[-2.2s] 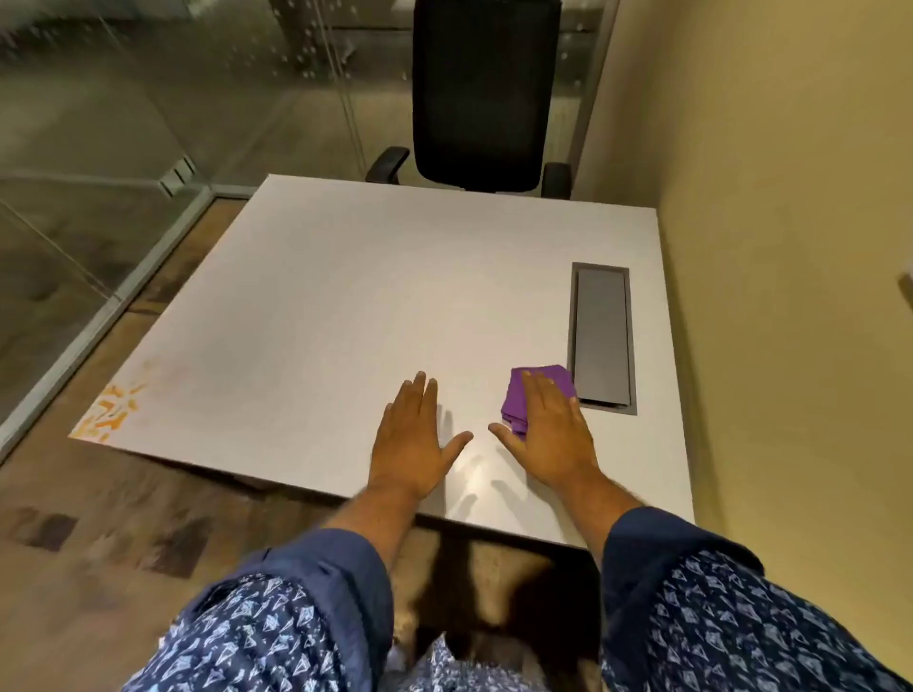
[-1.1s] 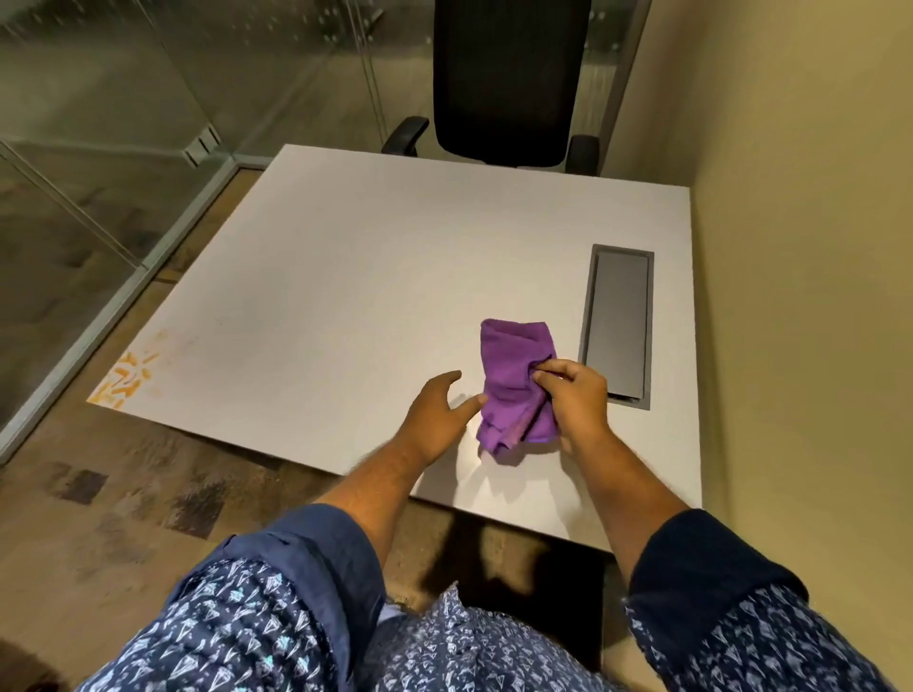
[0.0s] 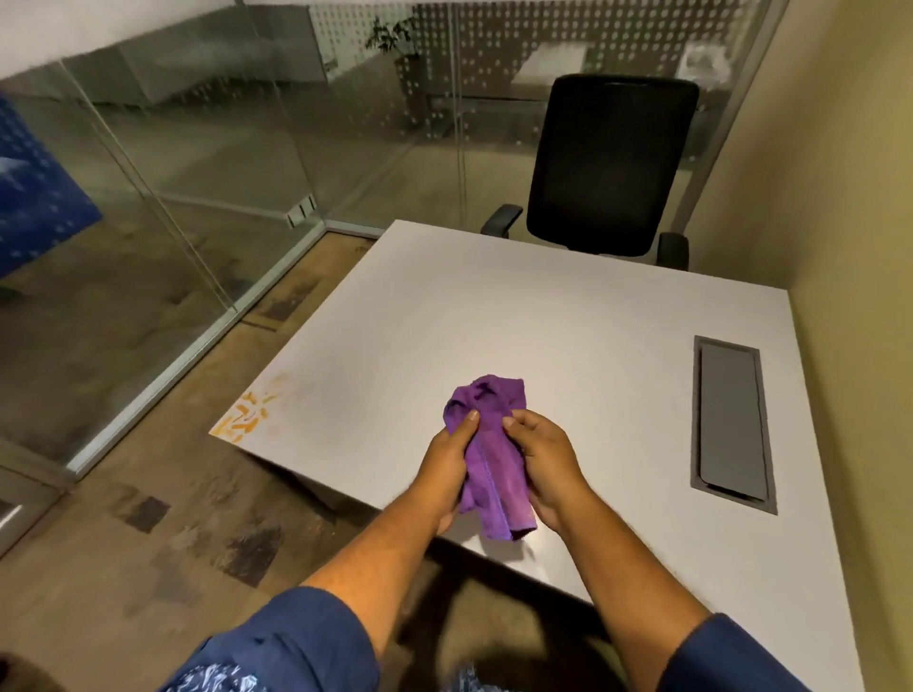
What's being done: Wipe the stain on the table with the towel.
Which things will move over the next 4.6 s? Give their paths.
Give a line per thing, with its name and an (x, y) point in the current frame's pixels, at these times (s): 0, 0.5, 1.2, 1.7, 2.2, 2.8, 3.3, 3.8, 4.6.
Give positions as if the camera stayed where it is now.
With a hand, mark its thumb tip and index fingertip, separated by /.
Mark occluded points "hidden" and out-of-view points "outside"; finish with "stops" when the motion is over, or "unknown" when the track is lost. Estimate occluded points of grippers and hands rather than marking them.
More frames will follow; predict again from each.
purple towel: (492, 454) (359, 418) (319, 371) (312, 353) (292, 353) (313, 413) (307, 435) (318, 442) (354, 379)
left hand: (477, 413)/(495, 420) (300, 380)/(343, 385) (343, 342)/(321, 331) (262, 334)/(277, 333) (212, 343)/(215, 349) (218, 361)/(223, 364) (224, 360)/(231, 360) (309, 350)/(326, 342) (336, 338)/(354, 330)
right hand: (503, 422)/(489, 420) (410, 374)/(375, 374) (326, 366)/(312, 359) (314, 335)/(319, 342) (298, 361)/(289, 356) (287, 418)/(295, 416) (288, 431)/(313, 422) (305, 434)/(324, 424) (341, 367)/(354, 357)

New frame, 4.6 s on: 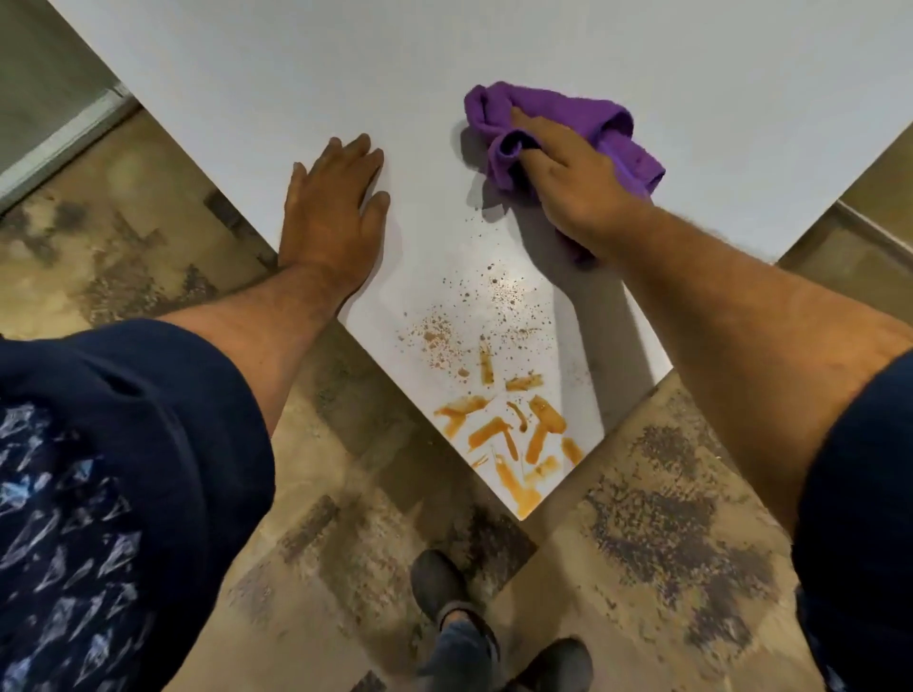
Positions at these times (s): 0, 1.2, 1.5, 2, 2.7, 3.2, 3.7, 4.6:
purple towel: (564, 146) (504, 341) (456, 314) (535, 466) (492, 307) (438, 416) (599, 392) (607, 333)
left hand: (372, 192)/(370, 150) (374, 216)/(391, 177) (376, 213)/(392, 175) (415, 245)/(408, 190) (379, 221)/(395, 194) (376, 209)/(393, 185) stops
right hand: (532, 149)/(499, 129) (449, 381)/(447, 316) (399, 343)/(400, 281) (515, 524)/(505, 451) (436, 337)/(425, 275) (425, 468)/(386, 402) (570, 433)/(585, 376) (577, 363)/(604, 313)

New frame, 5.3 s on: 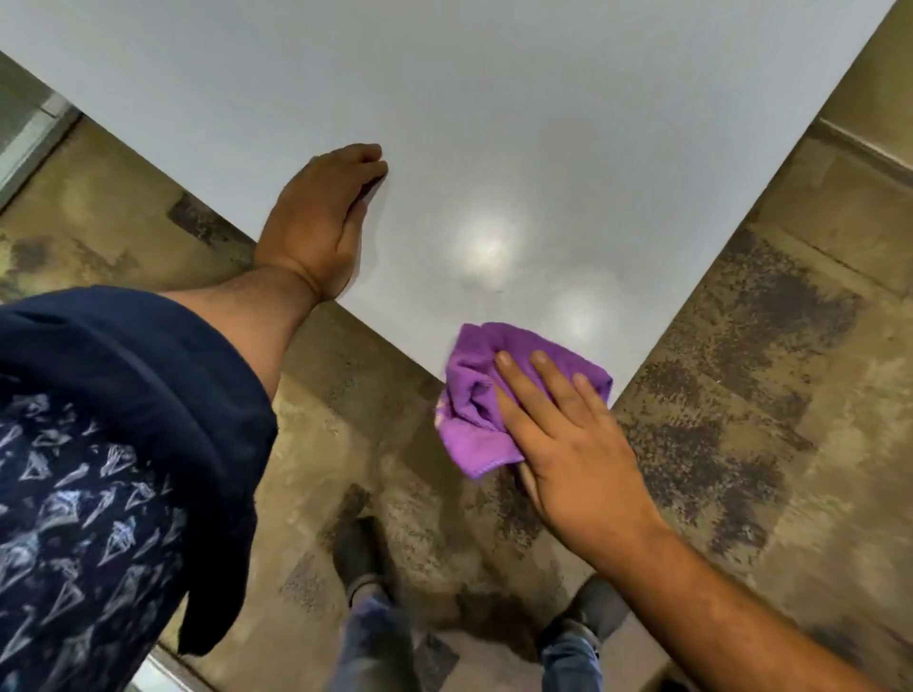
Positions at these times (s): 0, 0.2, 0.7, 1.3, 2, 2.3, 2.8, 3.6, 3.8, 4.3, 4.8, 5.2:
purple towel: (514, 392) (505, 368) (436, 301) (557, 391) (626, 660) (617, 458) (691, 281) (540, 472) (528, 499) (520, 486) (500, 435) (395, 368)
left hand: (364, 192)/(376, 164) (362, 189)/(376, 165) (365, 202)/(377, 172) (360, 199)/(378, 169) (596, 317)/(626, 256) (594, 312)/(622, 253) (589, 306)/(620, 251) (591, 311)/(622, 256) (588, 310)/(620, 257) (588, 311)/(622, 263) (587, 307)/(617, 263) (586, 314)/(581, 294)
right hand: (513, 444)/(495, 374) (474, 400)/(482, 333) (400, 325)/(411, 272) (558, 445)/(571, 384) (645, 639)/(636, 618) (617, 450)/(623, 430) (687, 310)/(703, 278) (533, 496)/(570, 462) (525, 505)/(542, 512) (511, 493)/(544, 483) (456, 445)/(500, 431) (368, 390)/(413, 366)

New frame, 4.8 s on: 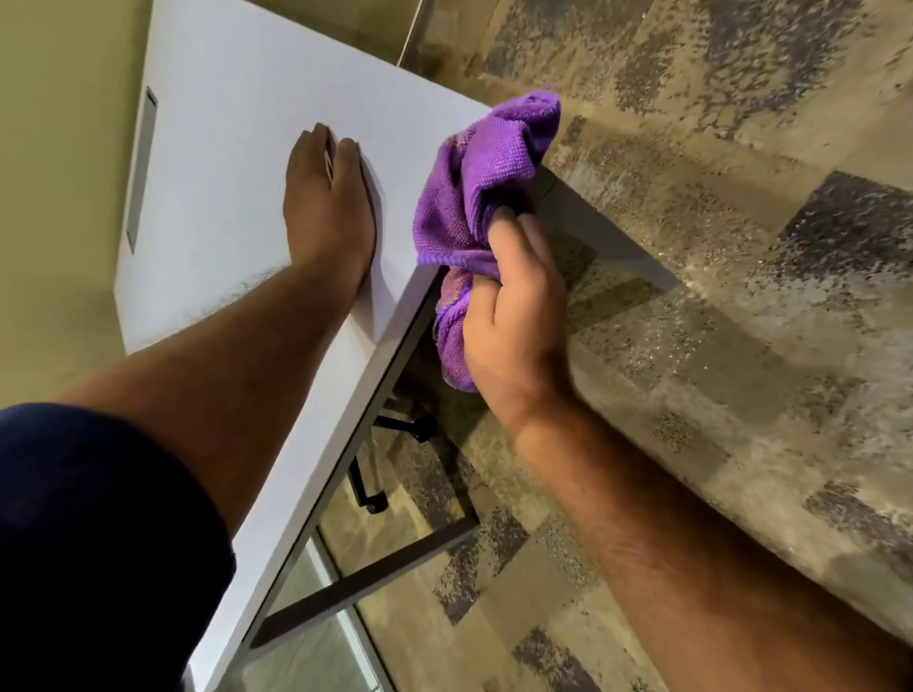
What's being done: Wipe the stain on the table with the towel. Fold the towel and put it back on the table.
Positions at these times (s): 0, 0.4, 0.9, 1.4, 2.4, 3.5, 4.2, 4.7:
purple towel: (478, 221) (407, 360) (579, 189) (546, 25) (495, 90) (407, 417) hidden hidden
left hand: (341, 145)/(324, 130) (343, 143)/(355, 162) (344, 136)/(318, 121) (347, 141)/(317, 123) (341, 140)/(314, 127) (303, 309)/(311, 292) outside unknown
right hand: (500, 282)/(483, 224) (438, 398)/(406, 339) (565, 200)/(571, 143) (537, 18)/outside (515, 85)/(476, 79) (406, 415)/(388, 374) unknown

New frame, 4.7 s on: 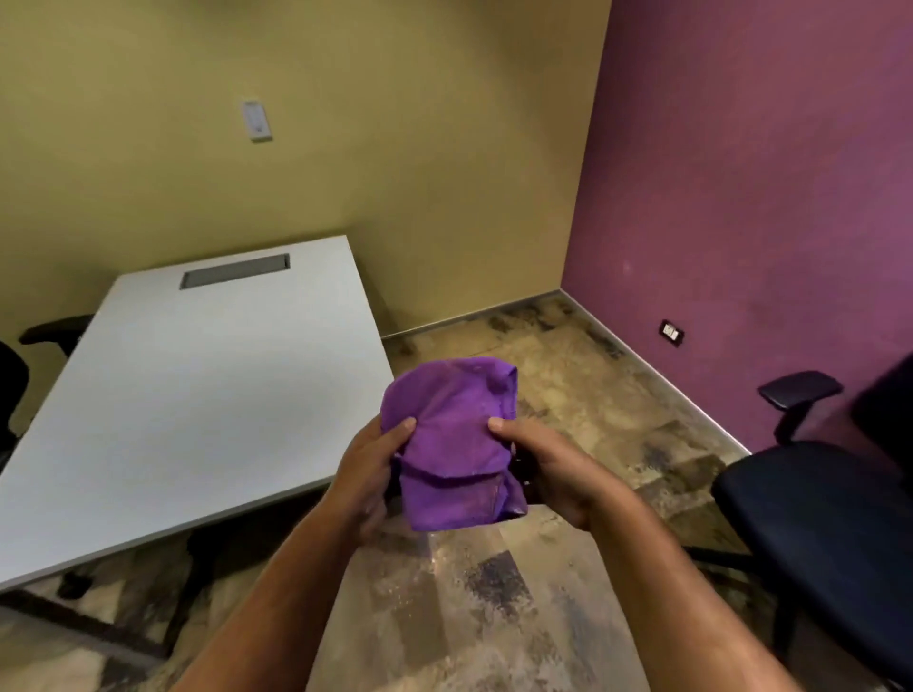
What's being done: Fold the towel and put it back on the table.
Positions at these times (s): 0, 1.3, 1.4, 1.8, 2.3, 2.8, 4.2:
purple towel: (455, 442) (460, 283) (454, 277) (461, 233) (425, 233) (356, 213) (300, 251)
left hand: (420, 419)/(426, 407) (446, 266)/(434, 258) (446, 260)/(437, 254) (446, 201)/(460, 217) (404, 183)/(413, 208) (351, 194)/(338, 199) (326, 242)/(321, 240)
right hand: (486, 425)/(477, 437) (472, 241)/(465, 248) (457, 251)/(457, 241) (474, 209)/(467, 192) (437, 204)/(434, 202) (369, 189)/(362, 195) (314, 245)/(311, 247)

